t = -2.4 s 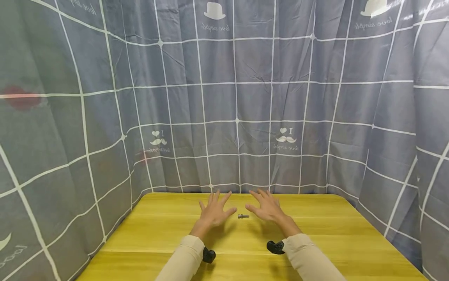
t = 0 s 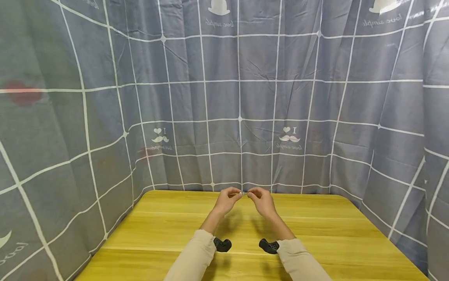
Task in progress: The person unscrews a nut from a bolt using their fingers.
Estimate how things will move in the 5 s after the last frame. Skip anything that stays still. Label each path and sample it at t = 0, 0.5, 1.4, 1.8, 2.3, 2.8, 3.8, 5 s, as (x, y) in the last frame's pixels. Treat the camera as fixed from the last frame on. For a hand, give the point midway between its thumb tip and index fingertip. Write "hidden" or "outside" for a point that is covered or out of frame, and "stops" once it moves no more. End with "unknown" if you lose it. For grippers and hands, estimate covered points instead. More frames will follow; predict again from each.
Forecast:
silver metal bolt: (244, 194) (245, 189) (247, 182) (246, 184) (246, 185) stops
small silver nut: (243, 194) (244, 189) (247, 182) (249, 184) (248, 185) stops
left hand: (239, 194) (241, 188) (243, 184) (244, 186) (243, 187) stops
right hand: (246, 193) (247, 189) (249, 181) (247, 185) (246, 188) (245, 186) (243, 187) (242, 188)

